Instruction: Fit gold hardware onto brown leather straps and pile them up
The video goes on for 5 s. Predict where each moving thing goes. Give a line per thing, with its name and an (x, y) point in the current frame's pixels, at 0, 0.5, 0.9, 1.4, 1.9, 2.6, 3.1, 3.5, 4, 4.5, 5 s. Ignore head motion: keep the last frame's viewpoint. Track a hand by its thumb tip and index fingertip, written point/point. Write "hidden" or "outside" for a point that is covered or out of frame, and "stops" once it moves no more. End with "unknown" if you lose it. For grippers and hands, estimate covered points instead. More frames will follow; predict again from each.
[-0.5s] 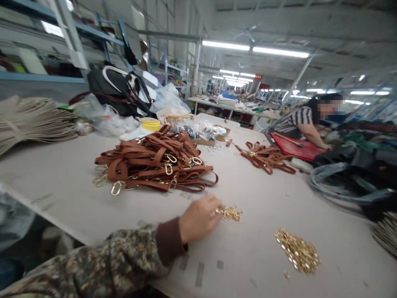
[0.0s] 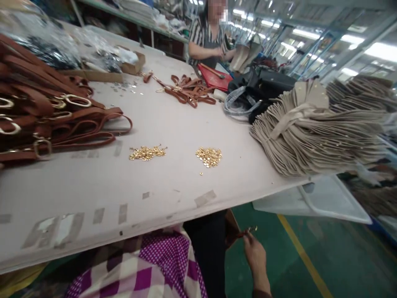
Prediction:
brown leather strap with gold clasp: hidden outside (94, 152) (97, 162) (195, 167) (184, 162) (183, 165) (179, 165) (180, 165) (182, 165) (187, 166)
right hand: (247, 230)/(249, 237) (205, 195)/(204, 185) (144, 176)/(144, 163) (156, 171)/(156, 169) (195, 164)/(191, 177) (176, 177)/(177, 177) (175, 179)/(175, 179) (174, 181)/(168, 172) (176, 182)/(172, 174) (178, 182)/(176, 176) (179, 182)/(178, 179)

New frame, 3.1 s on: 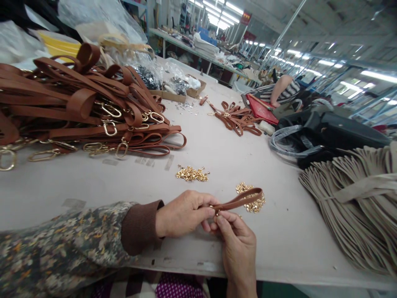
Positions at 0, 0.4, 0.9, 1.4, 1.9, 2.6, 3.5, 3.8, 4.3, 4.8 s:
brown leather strap with gold clasp: (231, 204) (227, 202) (228, 203) (231, 205) (237, 209) (239, 212) (243, 218) (243, 219) (237, 207) (229, 206)
small gold rivet post: (217, 213) (215, 209) (216, 211) hidden hidden hidden (225, 223) (223, 220) (220, 215) (217, 210)
left hand: (217, 213)/(227, 215) (213, 211)/(223, 216) (217, 212)/(225, 207) (221, 219)/(225, 210) (220, 219)/(228, 216) (223, 221)/(225, 217) (222, 220)/(232, 226) (218, 223)/(231, 228) (223, 211)/(220, 204) (220, 218)/(219, 213)
right hand: (218, 217)/(216, 215) (217, 219)/(214, 208) (219, 221)/(218, 211) (220, 222)/(219, 213) (222, 223)/(221, 218) (218, 226)/(220, 220) (225, 229)/(226, 227) (225, 227)/(228, 228) (236, 222)/(236, 219) (243, 219)/(240, 216)

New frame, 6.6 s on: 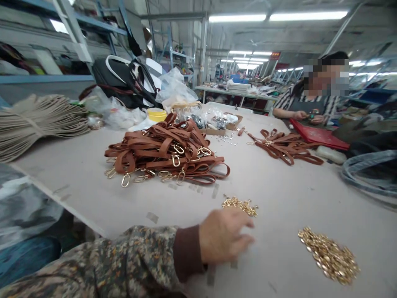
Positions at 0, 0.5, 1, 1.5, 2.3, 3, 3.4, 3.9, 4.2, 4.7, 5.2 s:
brown leather strap with gold clasp: hidden hidden (190, 179) (221, 192) (245, 206) (268, 233) (274, 241) (275, 244) (281, 247) (288, 252) (273, 238)
small gold rivet post: hidden hidden hidden hidden (262, 243) (262, 252) (262, 258) (257, 255) (262, 257) (259, 249) (256, 241)

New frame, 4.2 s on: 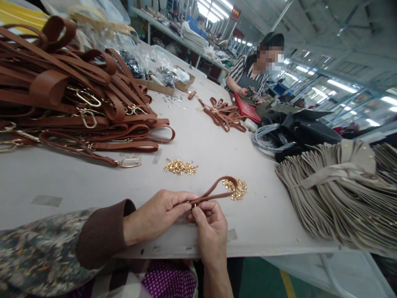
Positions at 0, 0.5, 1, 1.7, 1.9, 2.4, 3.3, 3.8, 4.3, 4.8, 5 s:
brown leather strap with gold clasp: (210, 195) (214, 197) (205, 190) (208, 192) (204, 204) (207, 207) (216, 225) outside hidden hidden hidden
brown leather strap with gold clasp: (84, 154) (84, 154) (84, 154) (84, 154) (84, 154) (84, 154) (84, 154) (104, 148) (118, 143) (163, 171) (161, 166)
small gold rivet post: (195, 206) (193, 201) (192, 196) hidden hidden hidden hidden hidden hidden hidden hidden
small gold rivet cap: hidden hidden hidden (229, 208) (204, 218) (195, 212) hidden hidden hidden hidden hidden
left hand: (192, 207)/(208, 207) (194, 210)/(205, 213) (193, 195)/(198, 192) (195, 199)/(205, 192) (195, 211)/(201, 204) (194, 212)/(199, 211) (189, 223)/(190, 218) unknown
right hand: (196, 207)/(199, 210) (195, 205)/(197, 210) (233, 200)/(233, 198) (229, 215)/(234, 209) (206, 227)/(209, 220) (200, 221)/(196, 219) unknown

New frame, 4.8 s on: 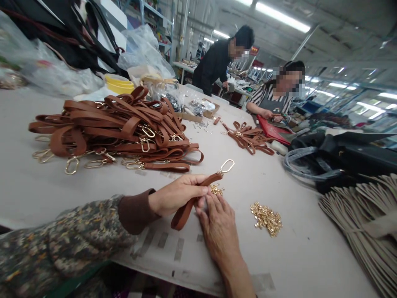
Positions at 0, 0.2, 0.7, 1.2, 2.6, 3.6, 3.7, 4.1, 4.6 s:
brown leather strap with gold clasp: (197, 192) (195, 186) (210, 208) (209, 217) (201, 223) (207, 216) (207, 217) (206, 219) (209, 222)
left hand: (214, 189)/(214, 194) (211, 176)/(213, 188) (219, 217)/(223, 213) (218, 223)/(231, 224) (219, 209)/(214, 227) (218, 222)/(221, 225) (217, 222)/(222, 225) (217, 226)/(226, 226) (216, 228)/(225, 231)
right hand: (201, 211)/(204, 194) (202, 209)/(205, 195) (225, 221)/(226, 217) (223, 224)/(223, 221) (262, 229)/(256, 223) (224, 232)/(221, 226) (223, 232)/(221, 227) (225, 227)/(233, 228) (222, 233)/(224, 230)

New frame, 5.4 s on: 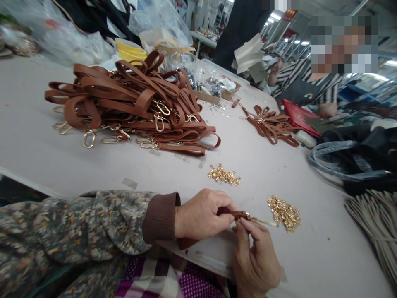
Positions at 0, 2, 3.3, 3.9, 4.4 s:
brown leather strap with gold clasp: (177, 148) (191, 136) (247, 198) (253, 205) (251, 191)
left hand: (232, 217)/(240, 220) (186, 148)/(186, 154) (231, 210)/(241, 219) (236, 219)/(249, 226) (241, 204)/(245, 198)
right hand: (240, 227)/(239, 222) (278, 266)/(279, 245) (235, 213)/(234, 209) (237, 213)/(240, 219) (280, 226)/(281, 221)

